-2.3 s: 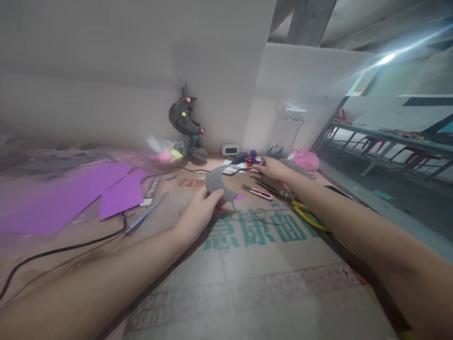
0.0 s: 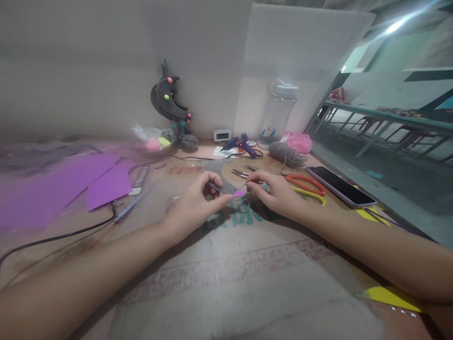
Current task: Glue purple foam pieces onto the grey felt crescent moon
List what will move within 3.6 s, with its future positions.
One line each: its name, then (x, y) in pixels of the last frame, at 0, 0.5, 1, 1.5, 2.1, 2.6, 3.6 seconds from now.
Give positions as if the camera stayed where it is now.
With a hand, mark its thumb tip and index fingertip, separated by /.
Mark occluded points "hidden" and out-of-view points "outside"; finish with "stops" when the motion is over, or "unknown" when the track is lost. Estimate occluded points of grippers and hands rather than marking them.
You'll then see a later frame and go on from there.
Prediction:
grey yarn-wrapped crescent moon with purple tip: (214, 170) (216, 170) (216, 171) (222, 174) (221, 177) (220, 177) (217, 173)
left hand: (231, 195)/(218, 189) (232, 196)/(222, 188) (220, 181)/(220, 192) (219, 174)/(215, 179) (223, 181)/(219, 169) (224, 181)/(221, 177) (235, 200)/(228, 189)
right hand: (249, 184)/(248, 187) (259, 175)/(252, 170) (241, 194)/(243, 201) (243, 189)/(242, 194) (241, 199)/(242, 204) (242, 196)/(236, 188) (238, 198)/(241, 202)

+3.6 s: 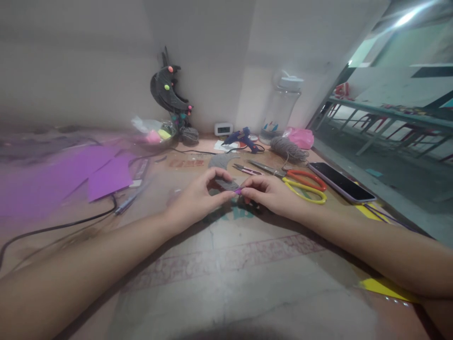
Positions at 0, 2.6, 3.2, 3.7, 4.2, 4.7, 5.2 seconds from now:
left hand: (236, 193)/(229, 182) (234, 189)/(225, 181) (219, 172)/(224, 180) (218, 172)/(221, 172) (225, 176)/(215, 151) (227, 177)/(219, 159) (220, 170)/(221, 176)

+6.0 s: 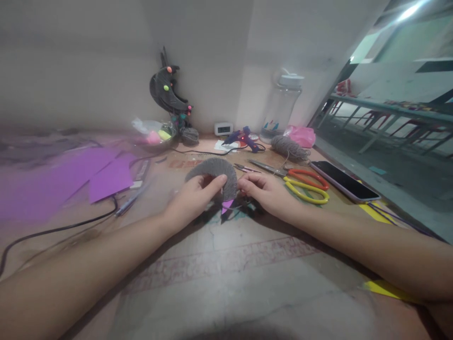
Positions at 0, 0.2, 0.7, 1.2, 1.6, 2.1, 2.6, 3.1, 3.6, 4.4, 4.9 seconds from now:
grey yarn-wrapped crescent moon with purple tip: (219, 169) (217, 165) (218, 165) (211, 162) (211, 163) (211, 161) (206, 159) (207, 160) stops
blue hot glue gun: (241, 136) (241, 136) (241, 136) (241, 136) (240, 136) (257, 129) (269, 175) (261, 191) stops
left hand: (226, 176)/(223, 189) (221, 173)/(219, 185) (223, 172)/(219, 188) (216, 169)/(214, 183) (216, 169)/(212, 189) (216, 166)/(215, 177) (212, 166)/(210, 181) (214, 168)/(210, 184) (215, 169)/(210, 184) stops
right hand: (237, 182)/(238, 194) (233, 194)/(235, 202) (234, 189)/(235, 198) (262, 151)/(258, 143) (240, 148)/(243, 141) (252, 144)/(251, 146) (260, 188)/(263, 191) (251, 202)/(263, 199) (250, 204)/(261, 202) (251, 201)/(263, 200) (253, 197)/(263, 196)

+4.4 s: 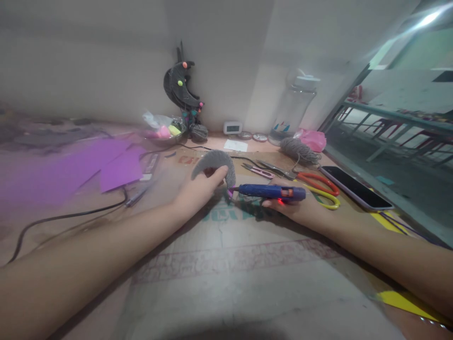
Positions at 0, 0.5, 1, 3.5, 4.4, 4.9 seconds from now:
grey yarn-wrapped crescent moon with purple tip: (220, 160) (220, 159) (219, 159) (220, 160) (223, 165) (226, 166)
blue hot glue gun: (270, 192) (272, 190) (273, 189) (251, 134) stops
right hand: (260, 201)/(273, 202) (263, 198)/(273, 198) (262, 197)/(273, 197) (241, 208)/(237, 201) (251, 190)/(248, 191) (247, 190)/(247, 194)

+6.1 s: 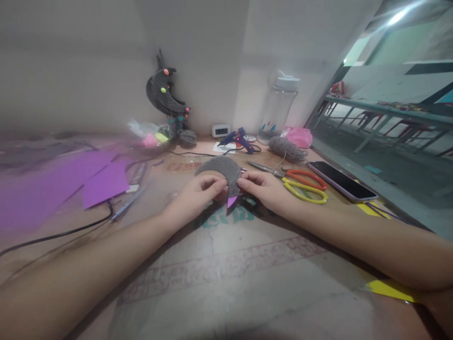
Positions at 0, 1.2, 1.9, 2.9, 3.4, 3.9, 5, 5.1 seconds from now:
grey yarn-wrapped crescent moon with purple tip: (226, 168) (221, 172) (221, 173) (215, 171) (216, 172) stops
small pink thread snips: (244, 171) (244, 171) (244, 171) (249, 166) (254, 178) (251, 182) (252, 181) (254, 179)
left hand: (228, 180)/(224, 196) (229, 182)/(225, 193) (230, 184)/(221, 198) (228, 185)/(219, 196) (228, 187)/(217, 200) (231, 190)/(225, 198) stops
right hand: (236, 181)/(241, 192) (233, 189)/(238, 195) (232, 192)/(237, 198) (252, 167)/(245, 164) (253, 185)/(238, 167) (249, 187)/(239, 177) (252, 186)/(241, 180) (253, 185)/(243, 178)

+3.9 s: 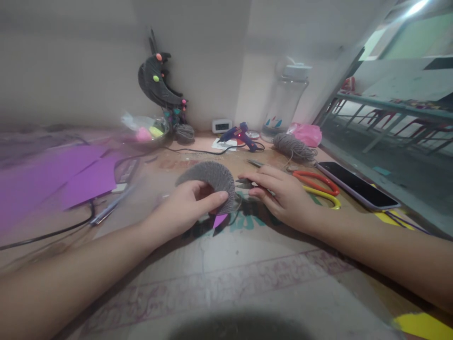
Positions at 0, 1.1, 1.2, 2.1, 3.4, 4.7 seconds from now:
small pink thread snips: (251, 185) (253, 185) (256, 182) (247, 192) (252, 198) (254, 196)
right hand: (250, 191)/(238, 179) (252, 190)/(240, 182) (253, 189)/(242, 180) (248, 195)/(238, 187) (234, 203)/(246, 214) (235, 203)/(242, 212)

